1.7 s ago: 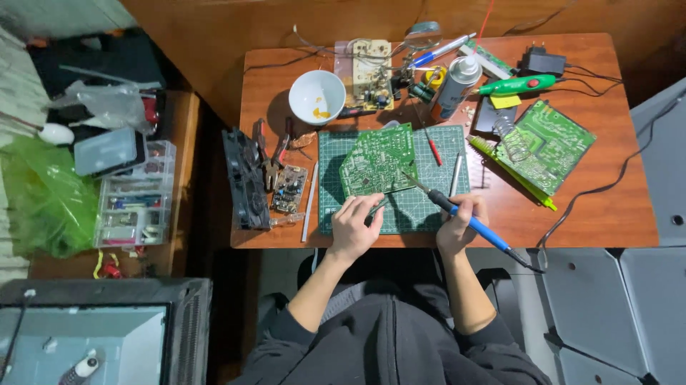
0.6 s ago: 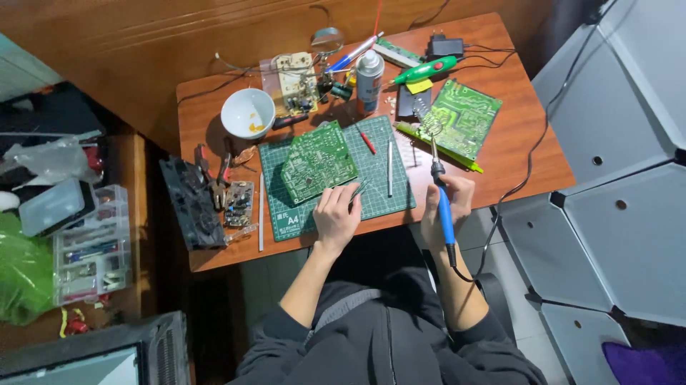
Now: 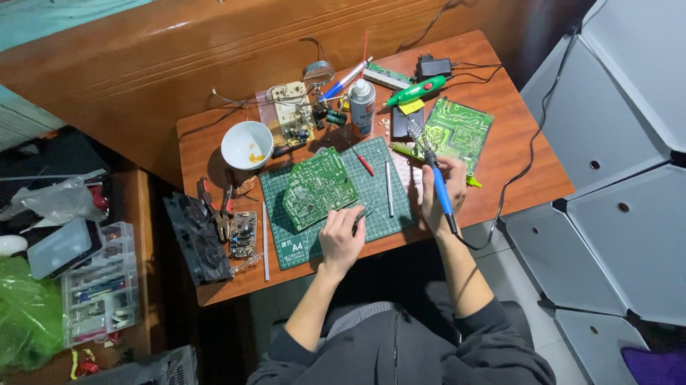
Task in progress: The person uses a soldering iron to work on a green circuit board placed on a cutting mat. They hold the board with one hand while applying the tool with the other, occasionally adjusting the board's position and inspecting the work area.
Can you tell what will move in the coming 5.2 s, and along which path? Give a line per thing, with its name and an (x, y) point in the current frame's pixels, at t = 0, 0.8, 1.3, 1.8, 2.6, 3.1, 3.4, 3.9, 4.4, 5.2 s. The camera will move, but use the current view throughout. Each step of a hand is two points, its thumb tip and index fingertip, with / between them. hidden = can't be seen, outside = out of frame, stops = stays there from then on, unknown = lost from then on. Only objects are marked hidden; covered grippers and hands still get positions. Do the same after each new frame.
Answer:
blue soldering iron: (438, 182) (426, 171) (460, 159) stops
black power adapter: hidden hidden hidden outside outside outside outside outside (474, 8) (450, 55)
left hand: (362, 217)/(363, 210) (364, 211)/(366, 205) (419, 165)/(418, 160) outside/(539, 14) outside outside outside outside (477, 14)/outside (443, 163)/(441, 147)
right hand: (429, 164)/(441, 160) (402, 177)/(426, 163) (453, 206)/(445, 211) outside outside outside outside outside unknown

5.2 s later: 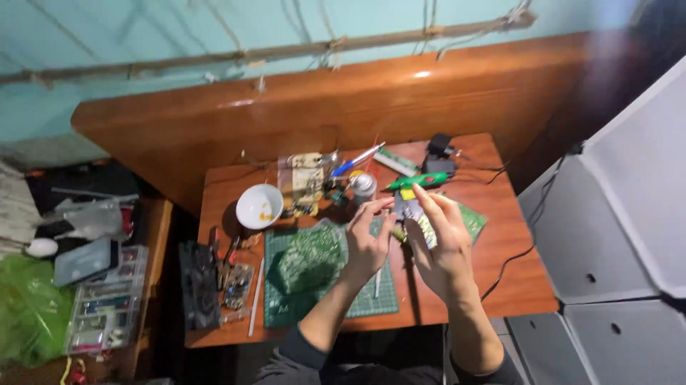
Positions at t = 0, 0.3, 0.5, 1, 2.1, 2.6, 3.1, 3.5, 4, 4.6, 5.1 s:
left hand: (394, 211)/(392, 197) (358, 249)/(358, 240) (338, 255)/(338, 247) (337, 268)/(335, 261) (339, 271)/(334, 259) (338, 271)/(333, 259) (333, 267)/(331, 263) (327, 240)/(327, 241) (331, 272)/(333, 275) (306, 283)/(305, 282) (304, 278)/(307, 279)
right hand: (411, 219)/(416, 183) (381, 242)/(382, 220) (369, 231)/(364, 218) (352, 247)/(348, 238) (357, 246)/(363, 225) (359, 244)/(362, 226) (345, 251)/(344, 238) (339, 235)/(346, 219) (349, 253)/(354, 237) (340, 266)/(356, 245) (349, 251)/(355, 230)

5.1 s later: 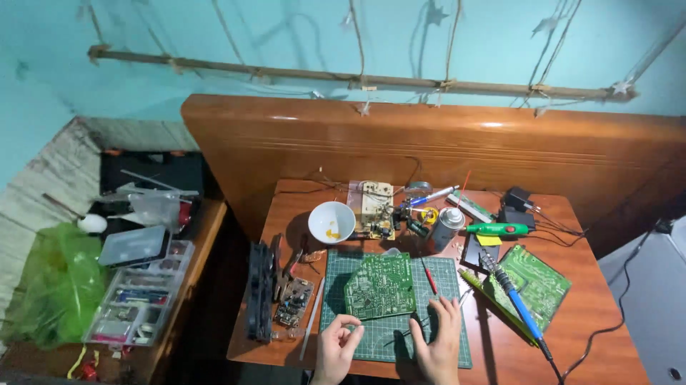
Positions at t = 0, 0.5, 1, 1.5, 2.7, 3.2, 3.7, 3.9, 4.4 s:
left hand: (361, 326)/(362, 329) (361, 328)/(361, 330) (368, 338)/(366, 335) (366, 333)/(366, 328) unknown
right hand: (414, 323)/(430, 303) (412, 335)/(426, 310) (408, 330)/(427, 307) (405, 329)/(425, 304) (413, 337)/(441, 313) (412, 327)/(431, 305) (407, 330)/(426, 305) (401, 331)/(420, 307) (413, 325)/(426, 306)

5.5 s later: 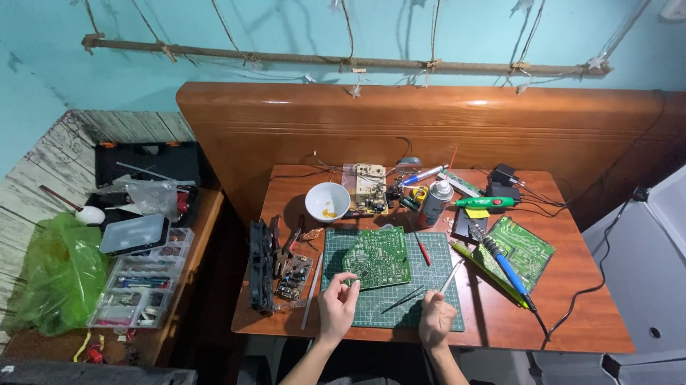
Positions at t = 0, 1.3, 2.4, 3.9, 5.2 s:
left hand: (358, 284)/(357, 284) (374, 297)/(359, 311) (365, 284)/(351, 258) (359, 282)/(340, 254) (368, 288)/(341, 250)
right hand: (436, 295)/(430, 318) (415, 292)/(411, 291) (398, 283)/(410, 267) (415, 284)/(418, 263) (415, 283)/(420, 264)

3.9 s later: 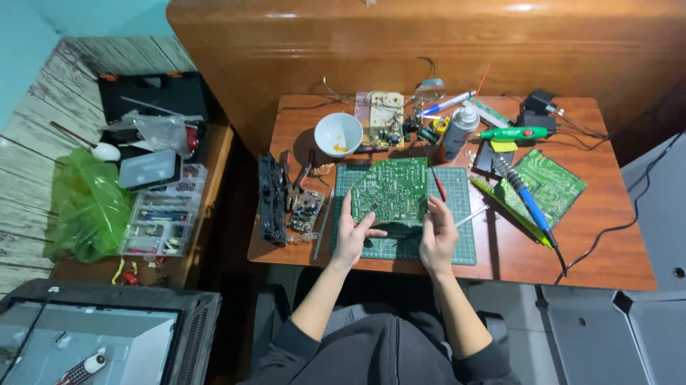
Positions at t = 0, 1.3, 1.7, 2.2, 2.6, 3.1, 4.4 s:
left hand: (370, 213)/(351, 186) (379, 219)/(352, 181) (379, 218)/(352, 180) (380, 219)/(351, 182) (378, 222)/(352, 188) (378, 223)/(350, 187) (387, 233)/(355, 194)
right hand: (429, 216)/(433, 194) (428, 215)/(435, 195) (425, 217)/(433, 197) (405, 220)/(429, 196) (393, 225)/(425, 195) (393, 223)/(423, 195) (410, 215)/(426, 200)

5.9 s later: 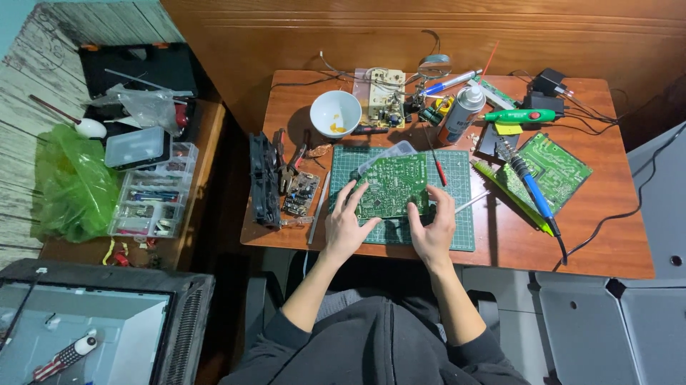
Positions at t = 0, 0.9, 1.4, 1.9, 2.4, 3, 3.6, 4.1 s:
blue soldering iron: (527, 179) (527, 179) (527, 179) (519, 186) (499, 185) stops
right hand: (411, 204)/(428, 186) (411, 204)/(427, 188) (505, 216)/(526, 215) (500, 211)/(530, 202) (465, 209)/(510, 194) (449, 211)/(481, 197) (406, 214)/(429, 190) (393, 209)/(408, 187)

